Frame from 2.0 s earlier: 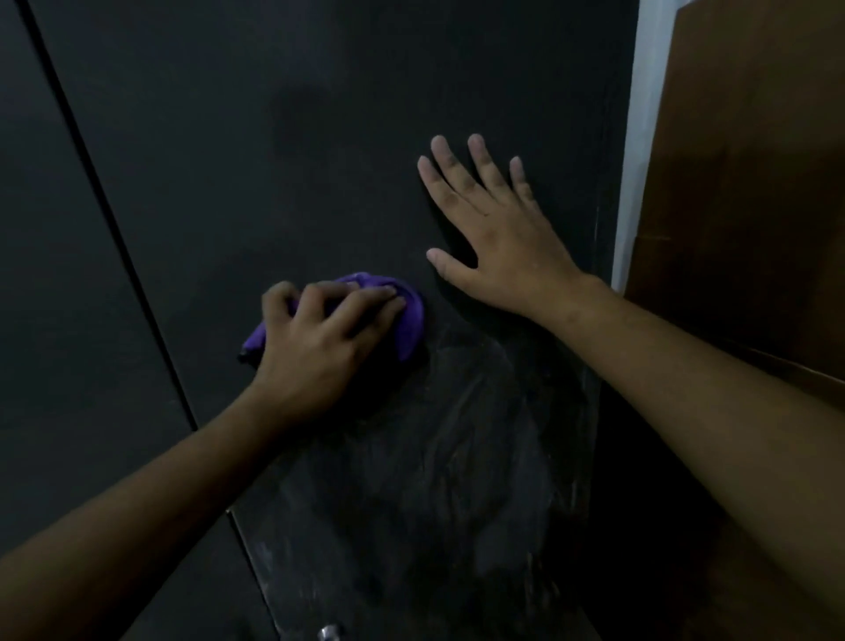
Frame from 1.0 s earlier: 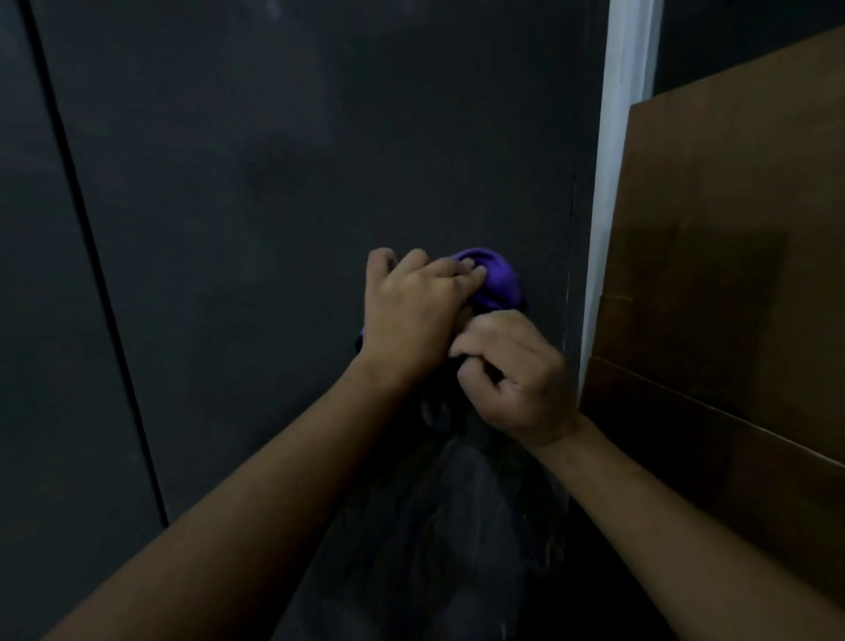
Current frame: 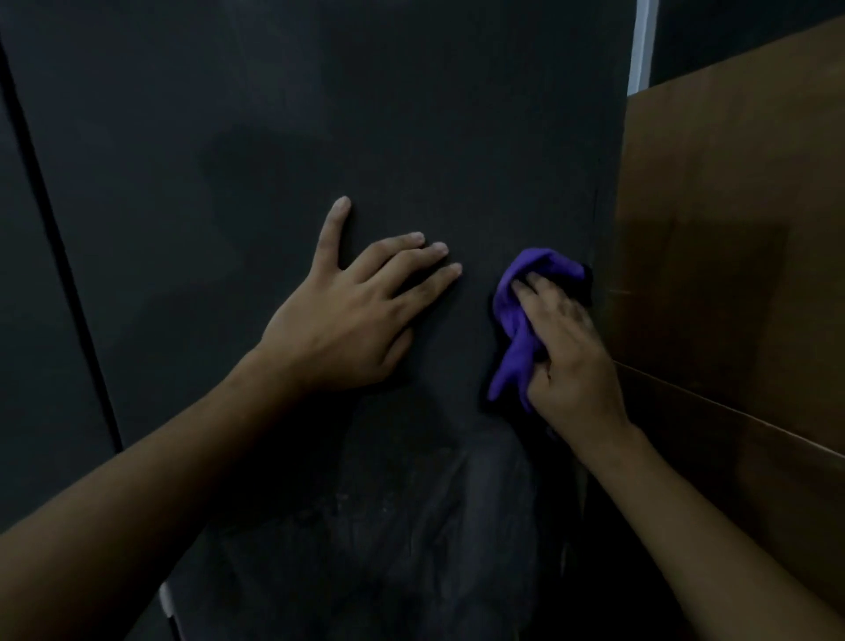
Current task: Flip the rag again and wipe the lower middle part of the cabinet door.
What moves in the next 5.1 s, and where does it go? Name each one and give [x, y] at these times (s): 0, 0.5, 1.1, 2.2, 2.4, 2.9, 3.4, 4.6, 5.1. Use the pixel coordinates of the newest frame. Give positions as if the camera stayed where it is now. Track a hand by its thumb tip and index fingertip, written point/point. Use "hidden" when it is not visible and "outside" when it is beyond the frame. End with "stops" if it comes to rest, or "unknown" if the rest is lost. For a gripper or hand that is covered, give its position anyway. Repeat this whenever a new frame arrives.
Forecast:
purple cleaning rag: [531, 311] [520, 339] [535, 346] [518, 113] [464, 230] [514, 3] [433, 200] [447, 313] [497, 429]
left hand: [411, 320]/[442, 259] [409, 319]/[432, 258] [408, 318]/[428, 258] [379, 271]/[409, 216] [318, 206]/[340, 138] [306, 195]/[299, 92] [281, 181]/[262, 85] [289, 184]/[273, 88] [353, 403]/[374, 332]
right hand: [536, 350]/[520, 282] [520, 382]/[501, 328] [562, 375]/[514, 356] [497, 189]/[469, 111] [465, 265]/[415, 258] [455, 51]/outside [434, 239]/[407, 228] [445, 343]/[408, 331] [511, 450]/[482, 453]

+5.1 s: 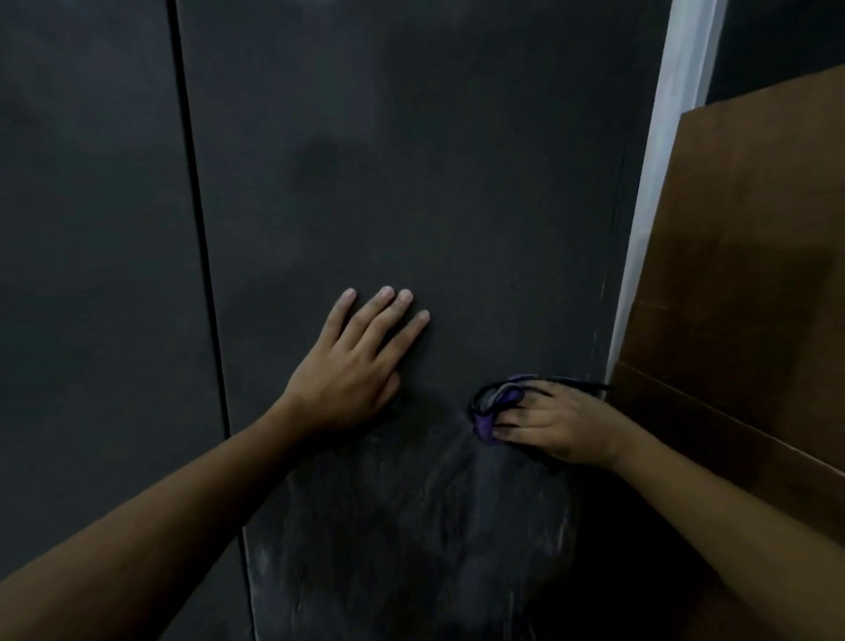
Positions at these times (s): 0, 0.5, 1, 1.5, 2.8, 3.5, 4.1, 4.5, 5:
purple cleaning rag: [508, 403] [505, 434] [516, 425] [573, 385] [540, 420] [465, 421] [418, 413] [400, 401] [335, 481]
left hand: [390, 363]/[413, 307] [398, 371]/[416, 318] [402, 372]/[423, 330] [408, 376]/[433, 343] [441, 351]/[466, 317] [440, 349]/[460, 319] [346, 361]/[372, 331] [273, 390]/[304, 360] [258, 376]/[270, 335]
right hand: [518, 420]/[494, 424] [497, 444]/[476, 445] [512, 435]/[486, 425] [565, 411]/[558, 371] [532, 429]/[515, 405] [461, 426]/[427, 422] [414, 422]/[377, 409] [385, 404]/[367, 406] [326, 484]/[290, 491]

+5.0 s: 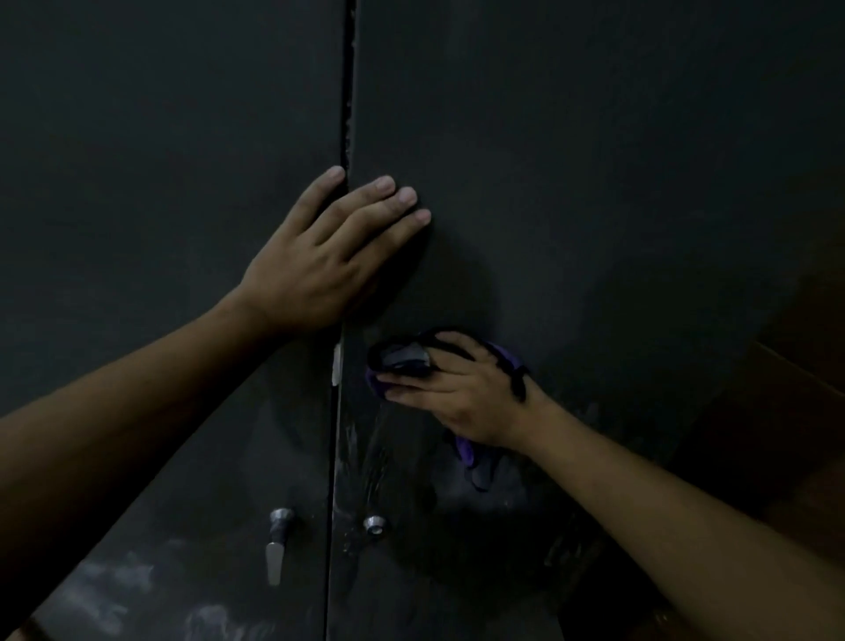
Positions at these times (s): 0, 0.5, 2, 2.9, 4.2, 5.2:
purple cleaning rag: [438, 377] [447, 377] [493, 394] [480, 387] [437, 437] [453, 403]
left hand: [382, 244]/[407, 192] [385, 241]/[411, 195] [375, 240]/[408, 197] [392, 275]/[425, 232] [392, 273]/[424, 230] [384, 276]/[425, 236]
right hand: [428, 378]/[389, 378] [440, 373]/[404, 376] [495, 416]/[451, 401] [474, 389]/[435, 379] [410, 485]/[384, 415] [451, 396]/[433, 341]

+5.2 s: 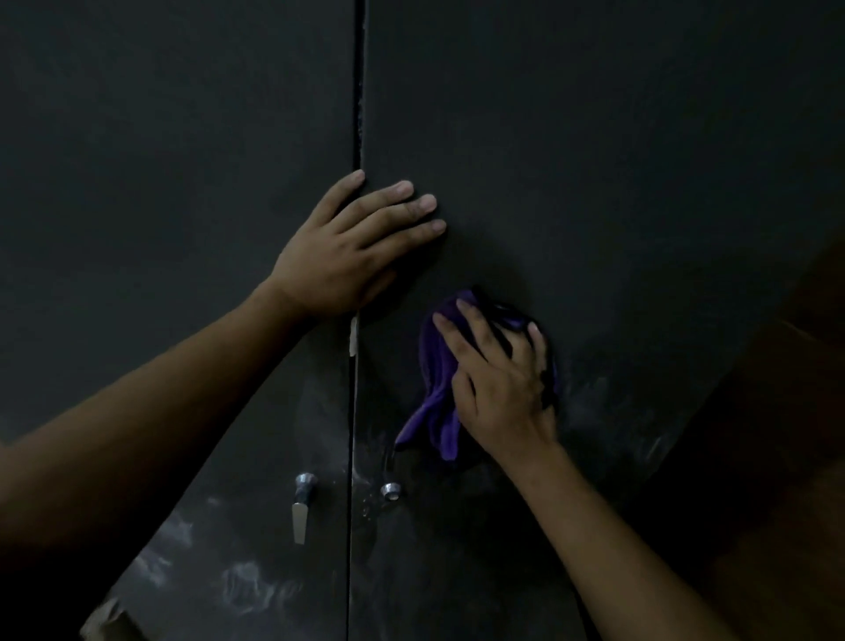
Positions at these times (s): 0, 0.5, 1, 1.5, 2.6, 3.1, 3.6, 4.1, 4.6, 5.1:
purple cleaning rag: [462, 370] [488, 359] [528, 337] [551, 350] [541, 406] [568, 412] [613, 375] [612, 402] [589, 445] [629, 434]
left hand: [396, 250]/[434, 210] [480, 373]/[489, 325] [530, 377]/[546, 322] [529, 349]/[571, 325] [544, 402]/[552, 394] [571, 417]/[576, 410] [607, 383]/[638, 366] [606, 420]/[622, 403] [577, 458]/[592, 440] [617, 457]/[620, 438]
right hand: [461, 364]/[443, 312] [521, 322]/[497, 301] [670, 358]/[657, 303] [658, 391]/[670, 322] [653, 371]/[677, 323] [662, 368]/[675, 326] [739, 353]/[747, 310] [696, 394]/[701, 371] [676, 416]/[700, 381] [688, 409]/[687, 395]

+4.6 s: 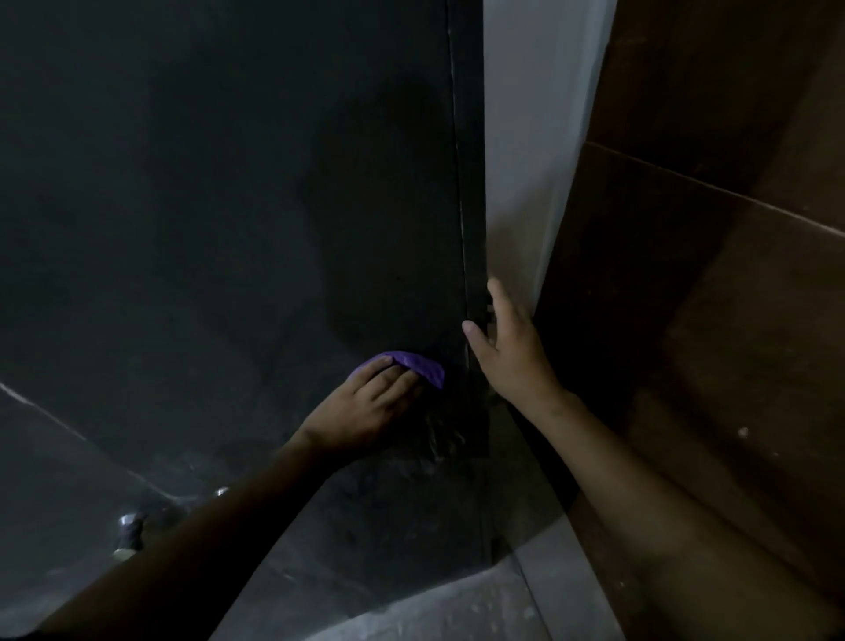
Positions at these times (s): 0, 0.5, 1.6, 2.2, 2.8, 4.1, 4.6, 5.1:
purple cleaning rag: [404, 378] [440, 352] [397, 388] [236, 452] [131, 460] outside outside outside
left hand: [391, 398]/[409, 371] [425, 383]/[438, 358] [374, 421]/[387, 396] [250, 487]/[222, 450] [170, 478]/[115, 449] outside outside outside
right hand: [465, 321]/[486, 272] [479, 307]/[481, 291] [433, 372]/[401, 329] [341, 406]/[284, 372] [163, 410]/[104, 400] outside outside outside

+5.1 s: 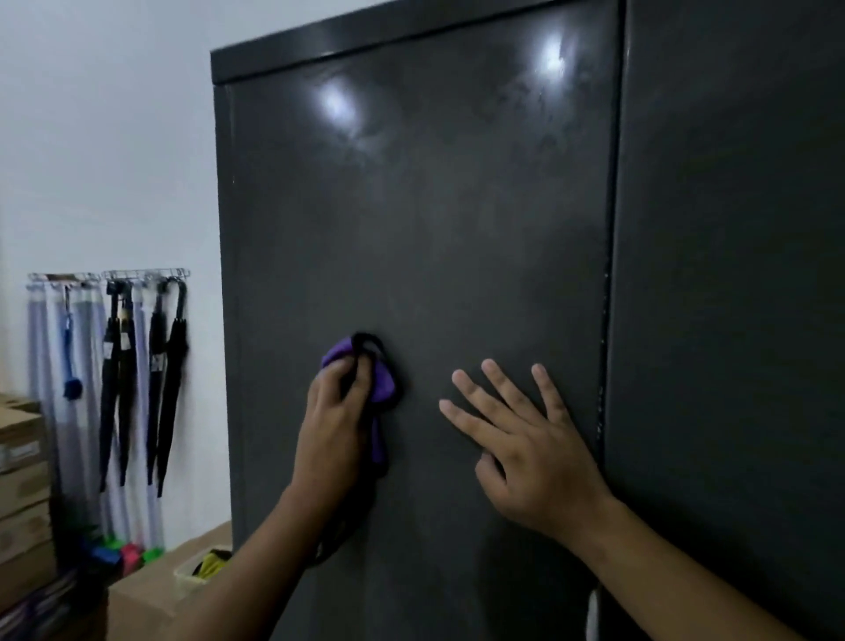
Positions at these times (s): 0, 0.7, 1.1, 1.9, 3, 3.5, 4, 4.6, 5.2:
purple cleaning rag: [364, 394] [484, 343] [549, 417] outside outside outside outside outside outside
left hand: [362, 393]/[363, 354] [537, 352]/[555, 303] [584, 432]/[593, 380] outside outside/[580, 635] outside outside outside outside
right hand: [483, 455]/[448, 402] [676, 334]/[619, 285] [769, 418]/[724, 353] outside/[704, 617] outside outside outside outside outside

